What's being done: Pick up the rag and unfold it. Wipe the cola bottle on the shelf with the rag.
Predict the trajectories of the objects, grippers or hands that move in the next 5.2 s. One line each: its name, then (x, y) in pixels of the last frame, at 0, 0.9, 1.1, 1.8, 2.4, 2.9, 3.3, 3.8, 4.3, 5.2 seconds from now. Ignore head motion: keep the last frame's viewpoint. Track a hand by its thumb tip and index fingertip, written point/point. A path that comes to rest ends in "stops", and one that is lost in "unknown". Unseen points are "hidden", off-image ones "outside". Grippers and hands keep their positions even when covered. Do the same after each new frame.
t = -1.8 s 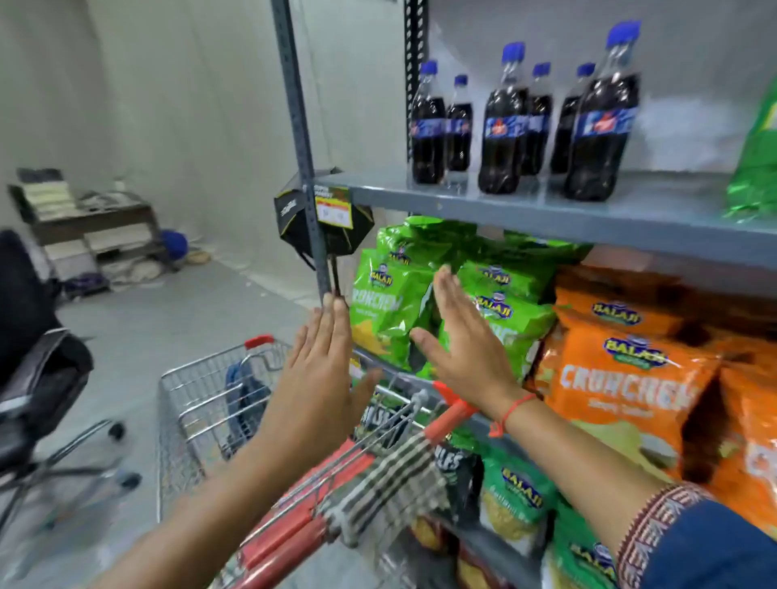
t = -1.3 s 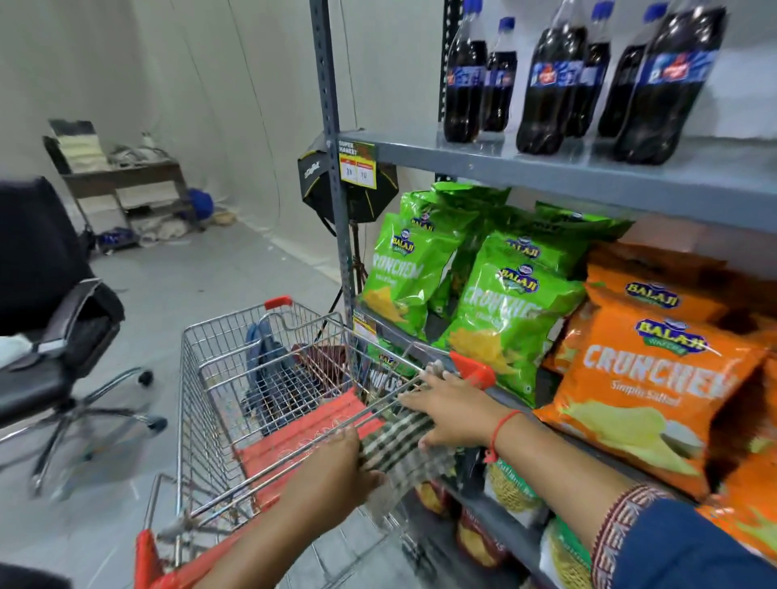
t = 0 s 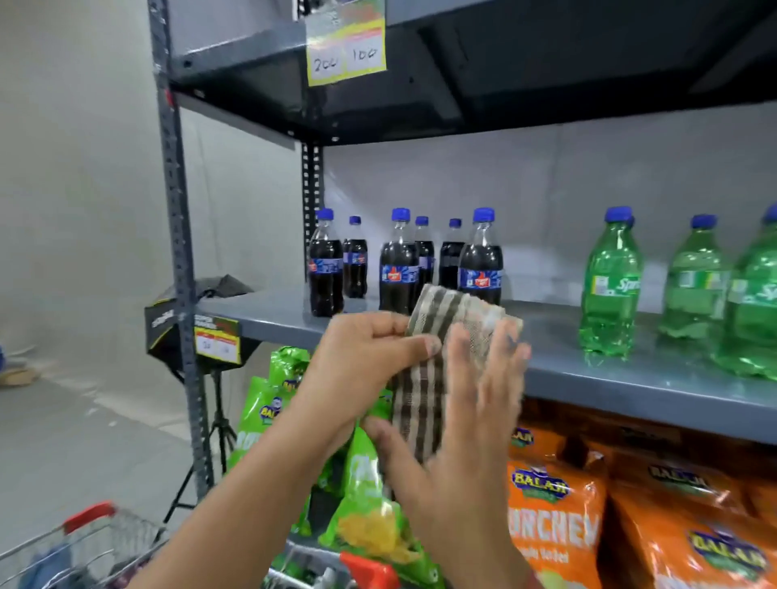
checkered cloth rag: (439, 358) (387, 259) (389, 260) (388, 284) (396, 285) (392, 282) (395, 292) (383, 273) (473, 276) (466, 293)
left hand: (440, 345)/(443, 351) (411, 193)/(414, 213) (417, 207)/(424, 223) (416, 208)/(425, 225) (417, 207)/(426, 225) (416, 207)/(426, 225) (416, 206)/(424, 225) (419, 206)/(420, 219) (508, 190)/(500, 211) (503, 202)/(510, 223)
right hand: (374, 411)/(460, 321) (399, 316)/(386, 248) (382, 305)/(380, 248) (376, 294)/(358, 259) (375, 292)/(355, 281) (378, 290)/(356, 282) (393, 296)/(365, 288) (402, 285)/(372, 294) (486, 308)/(456, 288) (481, 301)/(449, 286)

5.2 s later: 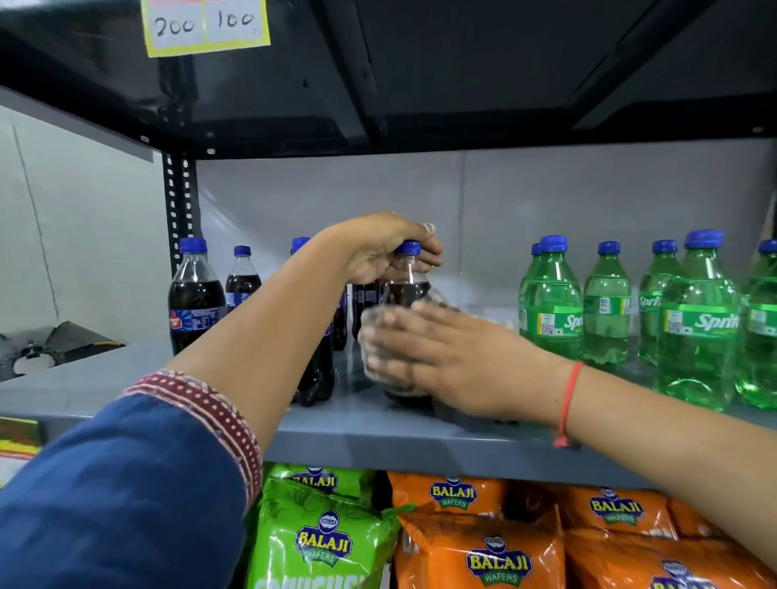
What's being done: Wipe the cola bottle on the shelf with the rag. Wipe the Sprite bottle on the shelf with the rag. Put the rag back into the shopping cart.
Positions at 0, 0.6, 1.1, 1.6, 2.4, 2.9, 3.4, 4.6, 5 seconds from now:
checkered cloth rag: (407, 352) (406, 348) (439, 368) (561, 347) (559, 334) (583, 360) (608, 456) outside outside
left hand: (431, 229)/(440, 254) (430, 231)/(440, 254) (444, 219)/(437, 229) (586, 210)/(586, 231) (569, 231)/(578, 240) (594, 195)/(588, 216) (536, 385)/(539, 354) unknown
right hand: (419, 355)/(376, 336) (418, 369)/(381, 341) (475, 388)/(412, 376) (584, 371)/(538, 342) (583, 344)/(528, 325) (611, 352)/(554, 290) (575, 435)/(564, 267) outside outside

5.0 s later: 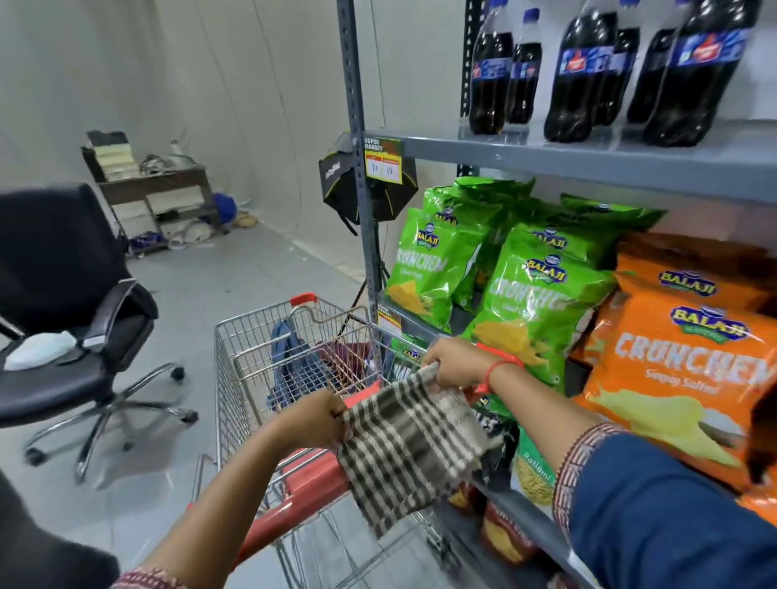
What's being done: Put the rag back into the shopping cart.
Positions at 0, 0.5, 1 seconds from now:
left hand: (340, 428)/(340, 438) (387, 449)/(367, 451) (375, 474)/(365, 467)
right hand: (438, 383)/(430, 387) (426, 408)/(434, 399) (450, 415)/(435, 405)

